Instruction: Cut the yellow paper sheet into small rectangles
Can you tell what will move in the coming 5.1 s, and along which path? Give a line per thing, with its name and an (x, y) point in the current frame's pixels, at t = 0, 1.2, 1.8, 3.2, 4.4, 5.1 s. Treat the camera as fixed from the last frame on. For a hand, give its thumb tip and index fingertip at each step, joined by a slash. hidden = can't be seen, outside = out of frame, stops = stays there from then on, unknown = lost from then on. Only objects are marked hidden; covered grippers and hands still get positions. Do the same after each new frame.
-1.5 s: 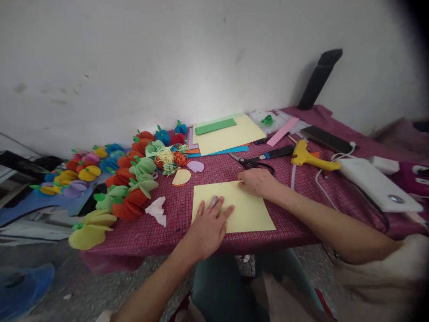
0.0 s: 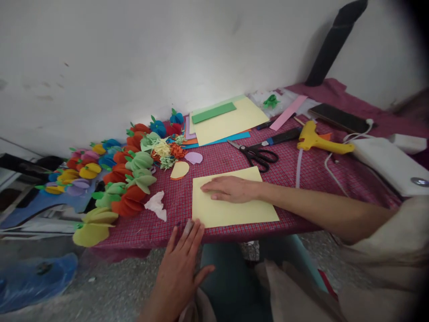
left hand: (212, 267)/(206, 229) (206, 193)/(211, 190) (212, 198)/(219, 185) (209, 198)/(217, 182) (223, 199)/(221, 184) (236, 198)/(232, 177)
right hand: (213, 197)/(202, 191) (214, 195)/(206, 194) (217, 182)/(205, 178) (279, 273)/(268, 227) (302, 262)/(287, 223) (227, 197)/(229, 174)

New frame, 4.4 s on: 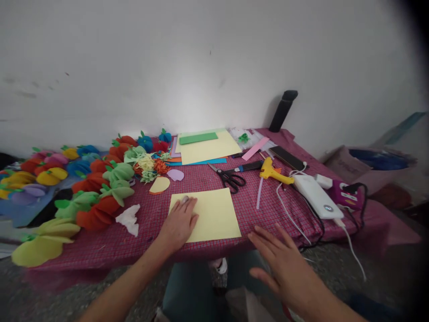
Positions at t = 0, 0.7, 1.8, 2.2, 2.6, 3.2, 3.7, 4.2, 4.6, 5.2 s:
left hand: (197, 214)/(197, 200) (208, 214)/(207, 194) (193, 218)/(198, 199) (185, 224)/(183, 206) (189, 224)/(187, 205) (204, 209)/(196, 191) (203, 216)/(205, 200) (186, 223)/(186, 206) (206, 263)/(212, 235) (174, 273)/(179, 242)
right hand: (253, 269)/(245, 236) (201, 212)/(205, 192) (196, 221)/(194, 202) (201, 230)/(207, 204) (222, 219)/(222, 198) (213, 215)/(218, 193) (206, 219)/(207, 202) (207, 223)/(210, 202) (210, 264)/(206, 231) (224, 278)/(219, 234)

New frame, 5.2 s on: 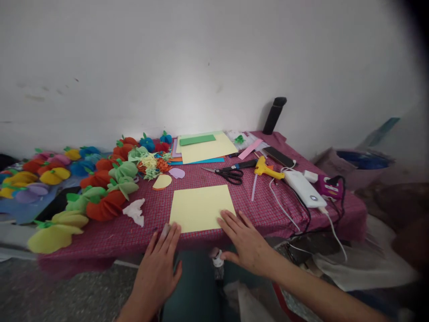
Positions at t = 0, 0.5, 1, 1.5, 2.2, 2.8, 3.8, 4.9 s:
folded yellow paper sheet: (202, 207) (202, 207) (202, 207) (202, 207) (202, 207) (202, 207) (213, 207) (218, 187)
left hand: (179, 257)/(183, 230) (203, 200)/(206, 187) (206, 202)/(202, 186) (198, 211)/(198, 196) (190, 238)/(195, 217) (191, 192)/(188, 176) (196, 212)/(198, 196) (192, 195)/(192, 197)
right hand: (224, 258)/(219, 221) (213, 199)/(212, 183) (214, 204)/(220, 186) (204, 215)/(208, 195) (221, 191)/(220, 178) (214, 182)/(212, 180) (219, 196)/(215, 199) (249, 172)/(243, 177)

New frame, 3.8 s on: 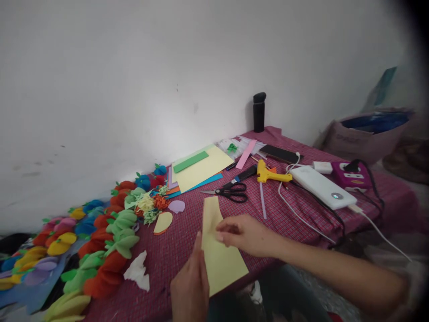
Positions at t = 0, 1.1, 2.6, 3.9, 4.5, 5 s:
folded yellow paper sheet: (220, 246) (219, 219) (211, 254) (209, 230) (200, 242) (203, 242)
left hand: (201, 259)/(200, 237) (194, 236)/(194, 237) (194, 250)/(196, 257) (227, 271)/(229, 235) (216, 265)/(221, 247) (220, 265)/(216, 238)
right hand: (220, 235)/(218, 237) (246, 194)/(242, 200) (219, 252)/(207, 230) (231, 246)/(221, 240) (257, 217)/(250, 212) (249, 221)/(240, 217)

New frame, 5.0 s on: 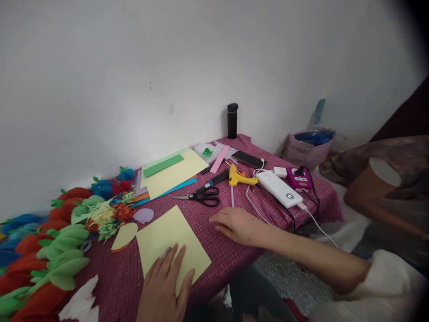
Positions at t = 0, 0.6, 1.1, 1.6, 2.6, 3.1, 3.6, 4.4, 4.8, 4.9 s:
black and blue utility knife: (217, 180) (207, 185) (205, 149) (226, 216) (228, 292) (225, 282) (224, 277) (220, 267) stops
left hand: (188, 276)/(186, 247) (184, 267)/(185, 248) (169, 299)/(175, 269) (165, 312)/(172, 295) (165, 299)/(170, 295) (172, 278)/(173, 258) (198, 260)/(193, 236) unknown
right hand: (219, 225)/(211, 222) (215, 183)/(210, 182) (207, 156)/(206, 142) (229, 203)/(218, 201) (250, 300)/(225, 280) (243, 289)/(224, 269) (240, 283)/(223, 263) (236, 272)/(218, 255) (239, 269)/(221, 253) (237, 267)/(219, 252)

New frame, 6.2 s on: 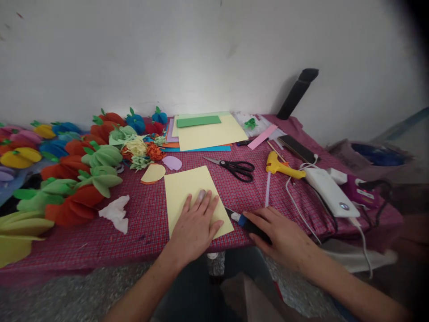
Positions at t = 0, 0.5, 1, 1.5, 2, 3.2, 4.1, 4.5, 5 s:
black and blue utility knife: (249, 225) (248, 220) (239, 214) (244, 212) (237, 208) (235, 200) (235, 195) (229, 193) (229, 189)
right hand: (257, 233)/(244, 214) (254, 226)/(242, 209) (246, 222)/(235, 205) (249, 220)/(239, 204) (241, 215)/(233, 200) (239, 207)/(232, 193) (239, 203)/(235, 192) (232, 199)/(229, 189) (233, 196)/(230, 187)

